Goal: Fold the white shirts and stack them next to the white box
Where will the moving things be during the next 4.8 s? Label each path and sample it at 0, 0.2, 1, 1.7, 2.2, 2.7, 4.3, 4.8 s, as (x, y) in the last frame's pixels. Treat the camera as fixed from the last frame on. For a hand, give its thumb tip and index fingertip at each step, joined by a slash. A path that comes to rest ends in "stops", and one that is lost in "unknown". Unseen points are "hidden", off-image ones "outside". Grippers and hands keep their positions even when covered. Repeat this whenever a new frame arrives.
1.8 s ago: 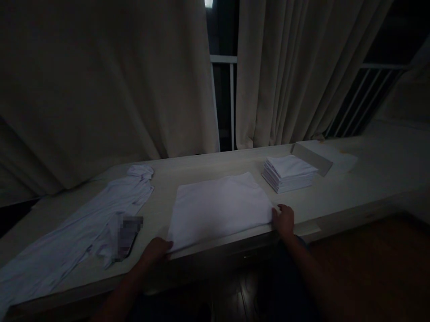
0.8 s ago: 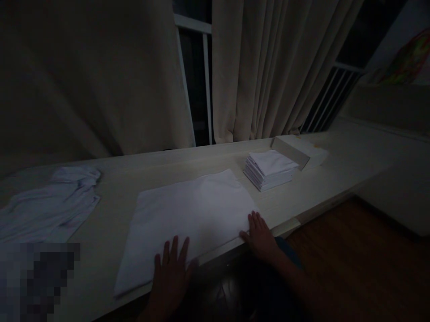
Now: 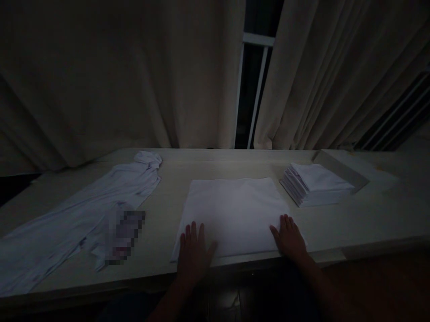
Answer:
left hand: (214, 244)/(202, 226) (208, 244)/(192, 229) (200, 250)/(181, 234) (200, 250)/(182, 235) (195, 251)/(191, 232) (202, 248)/(184, 233) (297, 260)/(302, 240) (293, 261)/(302, 240)
right hand: (273, 230)/(279, 218) (260, 227)/(264, 214) (175, 213)/(182, 200) (173, 194)/(183, 183) (176, 254)/(180, 234) (257, 242)/(261, 223) (268, 215)/(276, 206) (261, 195)/(269, 189)

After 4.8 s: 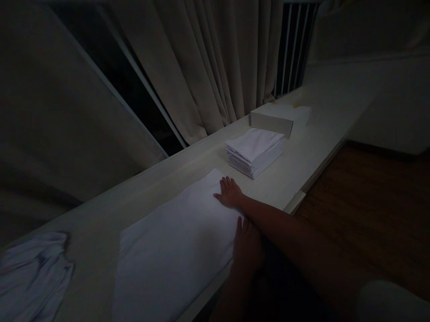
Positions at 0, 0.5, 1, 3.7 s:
left hand: (265, 243)/(264, 216) (266, 242)/(263, 214) (269, 246)/(261, 214) (150, 241)/(140, 229)
right hand: (214, 194)/(221, 181) (208, 182)/(217, 171) (200, 195)/(203, 184) (191, 201)/(191, 187)

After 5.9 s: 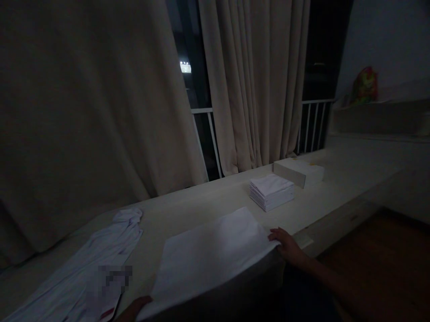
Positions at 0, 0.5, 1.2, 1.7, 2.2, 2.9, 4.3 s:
white shirt: (212, 253) (202, 237) (209, 237) (212, 241) (211, 241) (209, 242) (206, 244)
right hand: (279, 246)/(270, 241) (259, 185)/(260, 177) (242, 226)/(241, 216) (263, 227)/(261, 219) (228, 243)/(226, 239) (228, 242)/(226, 239) (229, 246)/(232, 247)

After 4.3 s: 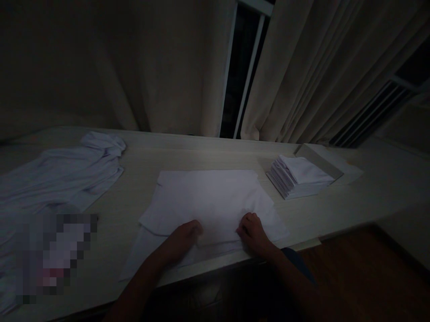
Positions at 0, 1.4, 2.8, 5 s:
white shirt: (207, 215) (206, 217) (203, 218) (216, 219)
left hand: (198, 235)/(201, 236) (216, 251)/(213, 238) (230, 252)/(239, 238) (179, 241)/(168, 239)
right hand: (238, 229)/(242, 232) (234, 251)/(232, 251) (257, 245)/(253, 232) (289, 235)/(288, 228)

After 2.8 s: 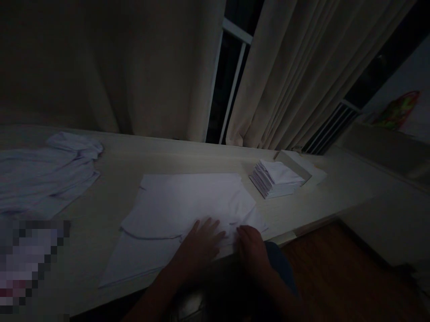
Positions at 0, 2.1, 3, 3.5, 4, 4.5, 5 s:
white shirt: (190, 217) (203, 219) (212, 213) (206, 221) (197, 222) (193, 222) (196, 222)
left hand: (215, 248)/(224, 234) (166, 239)/(154, 239) (262, 212)/(263, 202) (238, 235)/(238, 217) (130, 235)/(118, 230) (137, 225)/(126, 224) (136, 220)/(131, 221)
right hand: (241, 239)/(237, 228) (269, 230)/(268, 224) (271, 232)/(271, 222) (259, 230)/(257, 220) (229, 216)/(233, 204) (172, 217)/(175, 206) (173, 215)/(176, 206)

